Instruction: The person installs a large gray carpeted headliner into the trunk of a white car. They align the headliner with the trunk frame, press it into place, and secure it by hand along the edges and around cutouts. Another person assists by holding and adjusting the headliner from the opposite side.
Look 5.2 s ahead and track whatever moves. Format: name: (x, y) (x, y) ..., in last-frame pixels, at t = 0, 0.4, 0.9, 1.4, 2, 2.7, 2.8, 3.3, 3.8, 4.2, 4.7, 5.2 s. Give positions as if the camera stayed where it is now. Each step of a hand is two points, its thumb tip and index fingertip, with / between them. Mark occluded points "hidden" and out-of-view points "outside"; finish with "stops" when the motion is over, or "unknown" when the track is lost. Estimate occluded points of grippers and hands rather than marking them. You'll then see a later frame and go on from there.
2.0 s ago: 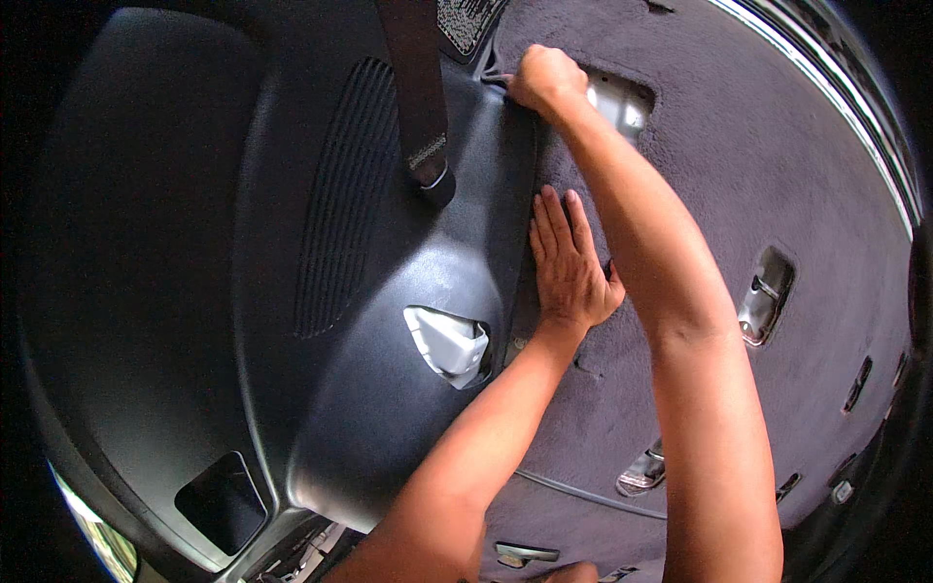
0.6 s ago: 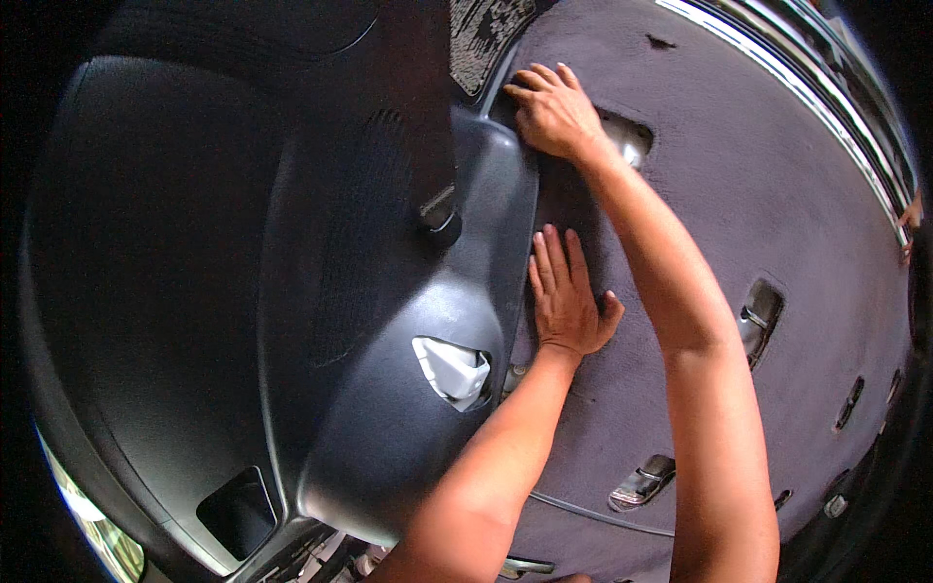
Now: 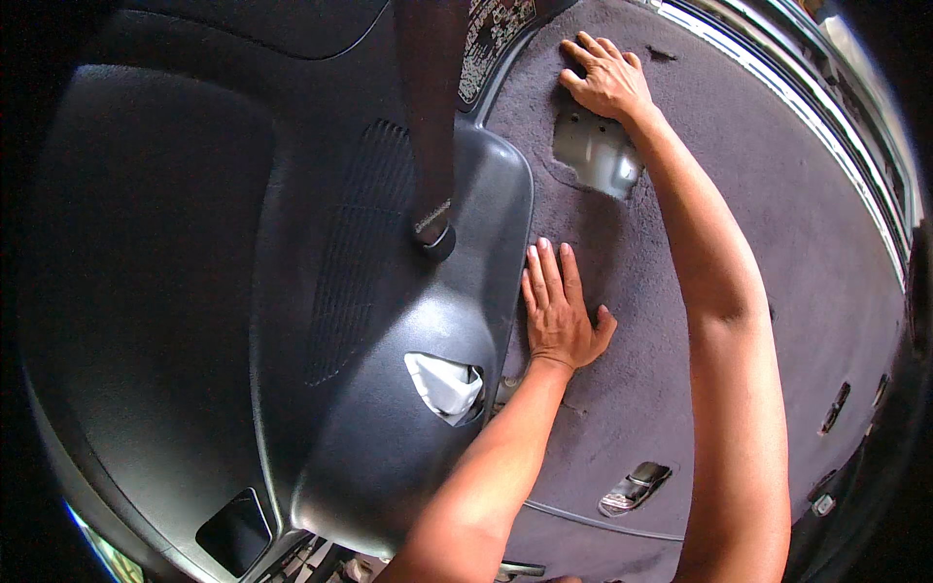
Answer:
right hand: (565, 72)/(569, 39) (543, 58)/(549, 33) (566, 49)/(589, 15) (560, 43)/(582, 17) (573, 36)/(599, 17) (600, 41)/(620, 19) (599, 38)/(623, 19) (589, 48)/(614, 18) (620, 134)/(624, 96) (622, 123)/(630, 92) (622, 124)/(633, 86) (637, 146)/(661, 110)

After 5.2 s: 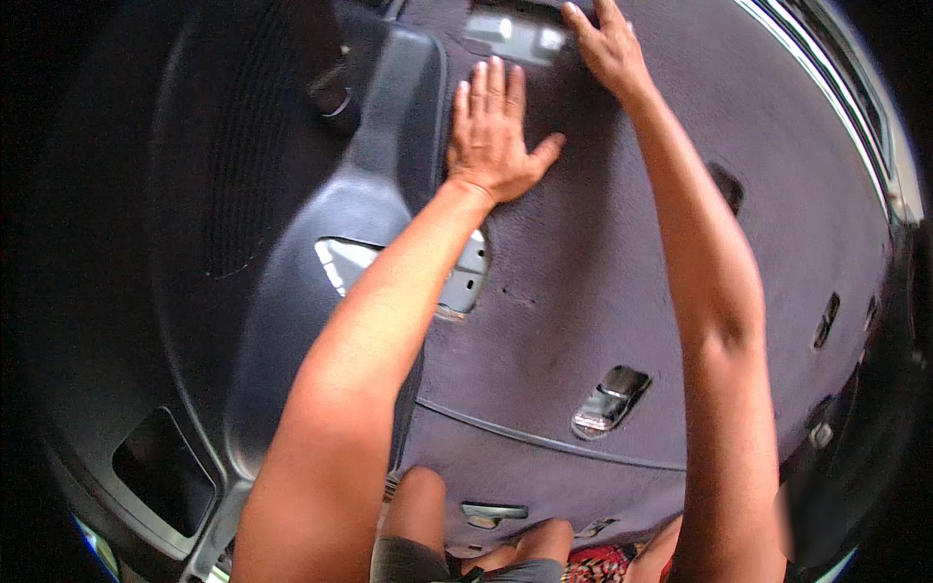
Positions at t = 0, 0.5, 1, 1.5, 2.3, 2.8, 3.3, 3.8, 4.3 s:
large gray carpet liner: (707, 306) (691, 366) stops
left hand: (559, 135)/(513, 64) (510, 174)/(503, 103) (428, 200)/(454, 144) (508, 336)/(511, 293) (510, 316)/(515, 278) unknown
right hand: (559, 16)/outside (559, 196)/(603, 148) (480, 341)/(517, 300) (690, 416)/(734, 410) (598, 405)/(623, 398) (660, 407)/(660, 406) (685, 419)/(691, 420) (693, 404)/(698, 403) (762, 387)/(761, 385)

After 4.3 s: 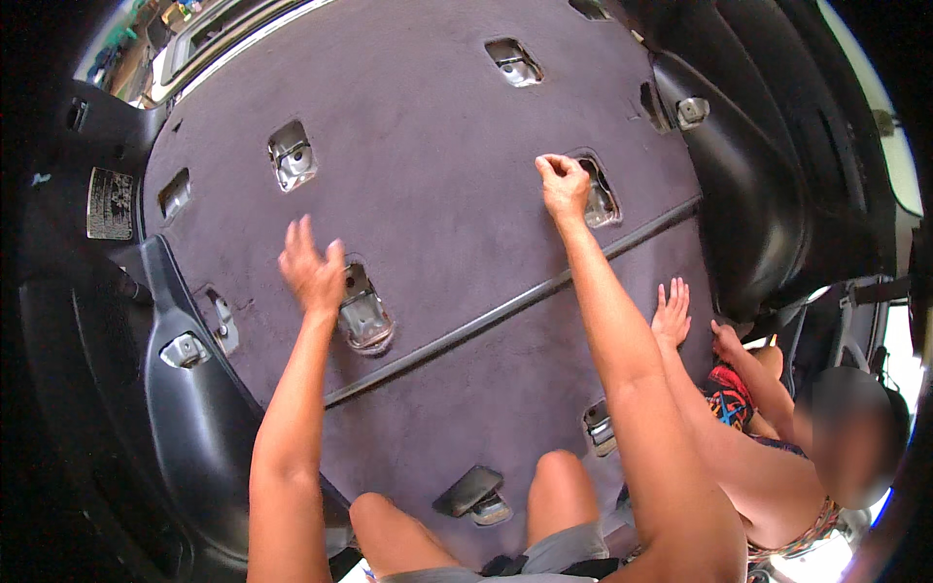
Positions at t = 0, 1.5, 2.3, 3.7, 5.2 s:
left hand: (332, 246)/(303, 219) (434, 221)/(411, 179) (433, 225)/(410, 183) (434, 234)/(409, 191) (411, 232)/(390, 188)
right hand: (536, 160)/(540, 160) (476, 126)/(479, 127) (468, 102)/(473, 102) (387, 99)/(401, 57) (514, 59)/(487, 55)

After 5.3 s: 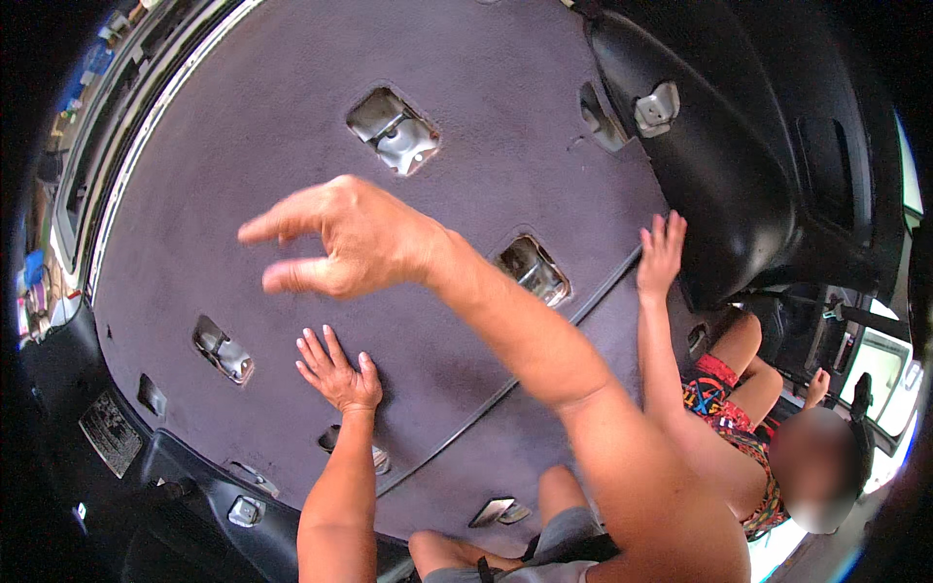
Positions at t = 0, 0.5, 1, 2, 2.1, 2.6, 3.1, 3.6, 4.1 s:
large gray carpet liner: (405, 338) (405, 338) (405, 338) (405, 338) (405, 338) (405, 338) (405, 338) (393, 342) (395, 356)
left hand: (363, 356)/(323, 326) (363, 356)/(324, 327) (369, 354)/(328, 325) (369, 348)/(329, 318) (367, 344)/(327, 316) (390, 392)/(361, 368) (383, 470)/(361, 461) (382, 469)/(370, 468) (391, 475)/(374, 475)
right hand: (315, 268)/(296, 230) (581, 172)/(589, 168) (549, 215)/(553, 211) (441, 70)/(450, 44) (333, 152)/(303, 80) (432, 373)/(420, 344) (439, 432)/(424, 410) (433, 425)/(424, 426) (432, 433)/(429, 425)

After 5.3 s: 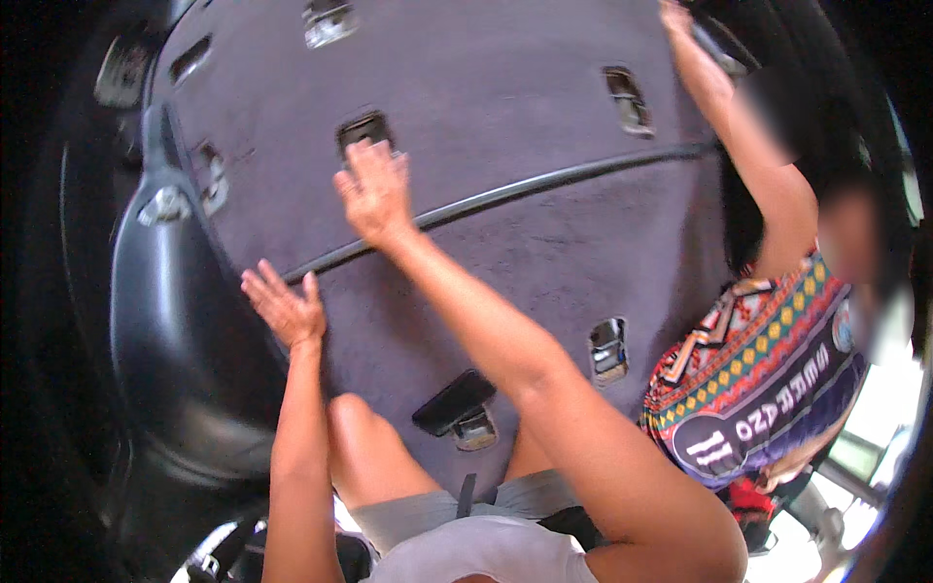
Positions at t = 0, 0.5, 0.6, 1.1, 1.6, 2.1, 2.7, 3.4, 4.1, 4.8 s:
large gray carpet liner: (488, 95) (488, 95) (488, 95) (488, 95) (488, 95) (488, 95) (488, 95) (488, 95) (488, 95) (590, 95)
left hand: (307, 272)/(259, 261) (294, 279)/(254, 261) (291, 282)/(254, 263) (301, 287)/(258, 267) (323, 305)/(276, 285) (337, 296)/(290, 271) (335, 294)/(289, 270) (312, 288)/(273, 268) (315, 281)/(280, 258) (672, 246)/(684, 240)
right hand: (335, 185)/(358, 145) (492, 270)/(518, 232) (489, 272)/(515, 234) (500, 243)/(544, 216) (523, 257)/(549, 228) unknown

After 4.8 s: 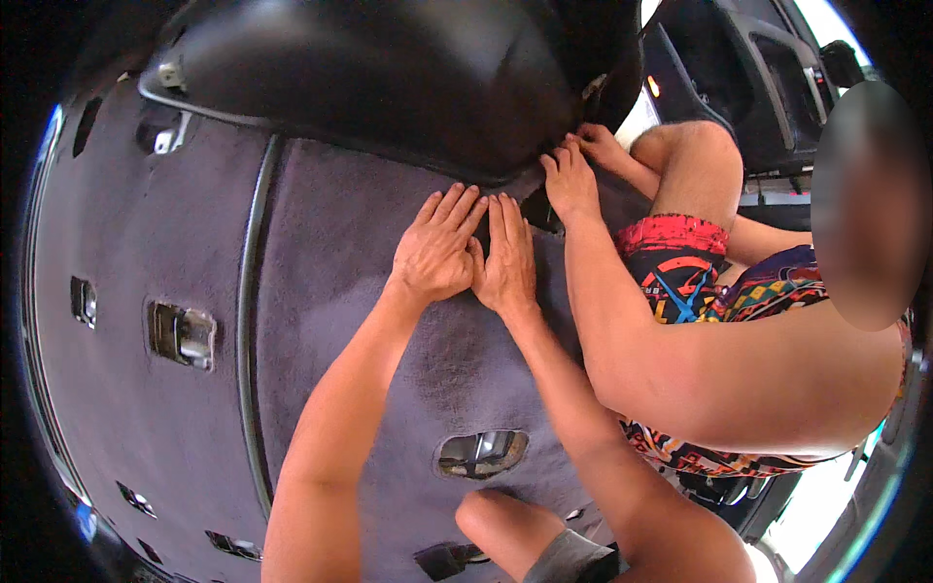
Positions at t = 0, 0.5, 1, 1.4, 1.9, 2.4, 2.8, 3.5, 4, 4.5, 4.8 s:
large gray carpet liner: (175, 437) (173, 450) (157, 435) (151, 431) (151, 435) (152, 446) (164, 447) stops
left hand: (470, 239)/(479, 199) (482, 232)/(491, 198) (349, 191)/(327, 145) (352, 184)/(332, 141) (334, 178)/(327, 150) (337, 181)/(330, 146) (340, 334)/(330, 282) (358, 336)/(347, 282) (365, 330)/(352, 277) (165, 121)/(150, 100) (176, 116)/(170, 102)
right hand: (473, 239)/(495, 199) (489, 231)/(504, 195) (350, 210)/(363, 164) (358, 201)/(367, 154) (347, 199)/(359, 154) (383, 215)/(398, 180) (476, 172)/(469, 171) (421, 286)/(447, 253) (408, 293)/(439, 256) (411, 293)/(442, 255) (413, 298)/(447, 260)

